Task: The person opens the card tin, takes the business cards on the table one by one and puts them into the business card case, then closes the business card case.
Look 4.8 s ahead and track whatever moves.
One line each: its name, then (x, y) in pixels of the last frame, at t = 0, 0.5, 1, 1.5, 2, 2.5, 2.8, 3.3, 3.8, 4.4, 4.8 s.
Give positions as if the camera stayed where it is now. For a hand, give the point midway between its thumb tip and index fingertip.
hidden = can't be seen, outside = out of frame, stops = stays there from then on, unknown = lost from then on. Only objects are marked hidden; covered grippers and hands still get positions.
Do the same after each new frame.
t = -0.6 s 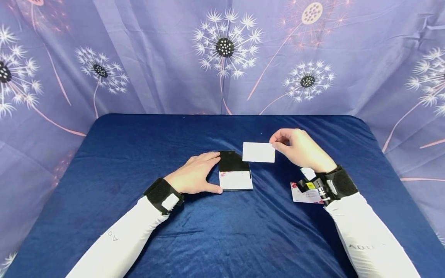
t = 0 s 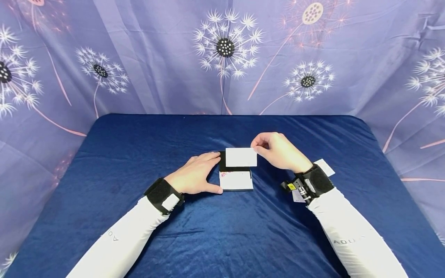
white business card: (241, 157) (235, 162) (235, 168) (235, 173) (235, 177) (236, 180) stops
business card with red flowers: (299, 197) (299, 197) (299, 197) (299, 197) (299, 197) (299, 197) (299, 197) (299, 197) (299, 197) (299, 197) (309, 194)
right hand: (256, 148) (250, 153) (249, 159) (249, 164) (248, 168) (248, 171) (249, 171) (263, 164) (294, 167) (316, 187) (319, 194)

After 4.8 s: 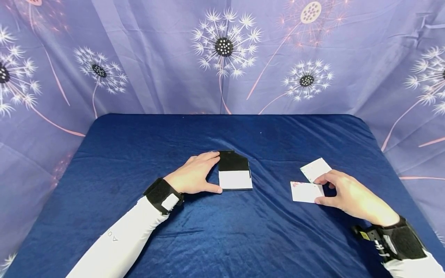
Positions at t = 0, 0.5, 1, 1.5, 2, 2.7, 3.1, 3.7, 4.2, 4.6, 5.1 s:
business card with red flowers: (307, 192) (308, 193) (308, 191) (308, 191) (303, 185) (291, 172) (281, 166) (262, 157) (247, 155) (238, 156) (233, 161)
right hand: (318, 193) (320, 193) (320, 190) (321, 184) (318, 179) (307, 167) (297, 159) (279, 150) (264, 148) (254, 148) (248, 152)

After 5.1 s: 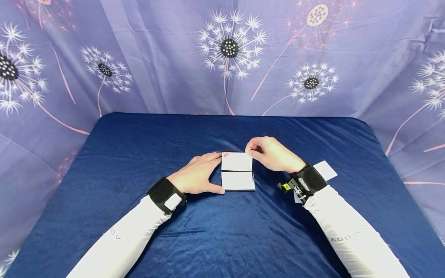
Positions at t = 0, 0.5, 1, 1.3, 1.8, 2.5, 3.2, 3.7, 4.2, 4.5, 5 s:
business card with red flowers: (237, 161) (238, 168) (238, 174) (238, 177) (238, 179) stops
business card with yellow-green pattern: (298, 198) (298, 198) (298, 198) (298, 198) (298, 198) (298, 198) (298, 198) (298, 198) (298, 198) (311, 195) (313, 202)
right hand: (251, 153) (251, 159) (250, 165) (249, 168) (249, 170) (250, 171) (278, 165) (304, 172) (321, 188) (321, 194) (323, 196)

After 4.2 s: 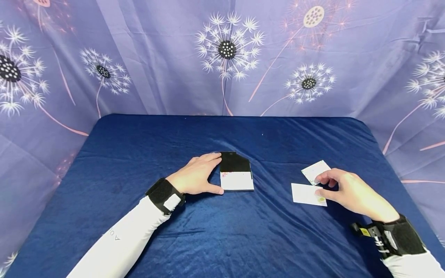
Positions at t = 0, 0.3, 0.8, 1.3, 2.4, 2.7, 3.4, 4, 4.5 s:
business card with yellow-green pattern: (309, 195) (309, 194) (310, 197) (310, 196) (298, 182) (291, 175) (269, 162) (249, 157) (238, 162)
right hand: (319, 187) (319, 193) (321, 195) (321, 190) (311, 176) (306, 169) (282, 155) (262, 150) (250, 153)

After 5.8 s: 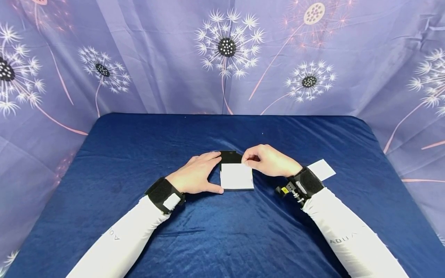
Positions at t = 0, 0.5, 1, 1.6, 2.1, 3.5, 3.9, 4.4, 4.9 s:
right hand: (247, 164) (246, 168) (246, 171) (246, 171) (256, 165) (319, 159) (323, 166) (324, 167) (328, 164)

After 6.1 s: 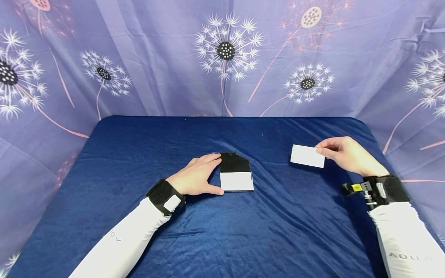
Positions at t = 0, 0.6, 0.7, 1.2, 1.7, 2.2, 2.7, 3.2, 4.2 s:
white business card: (308, 156) (293, 150) (291, 150) (274, 147) (256, 150) (243, 156) (237, 163) (235, 166) (236, 174)
right hand: (319, 150) (304, 144) (301, 143) (285, 140) (266, 143) (252, 150) (246, 156) (244, 158) (245, 167)

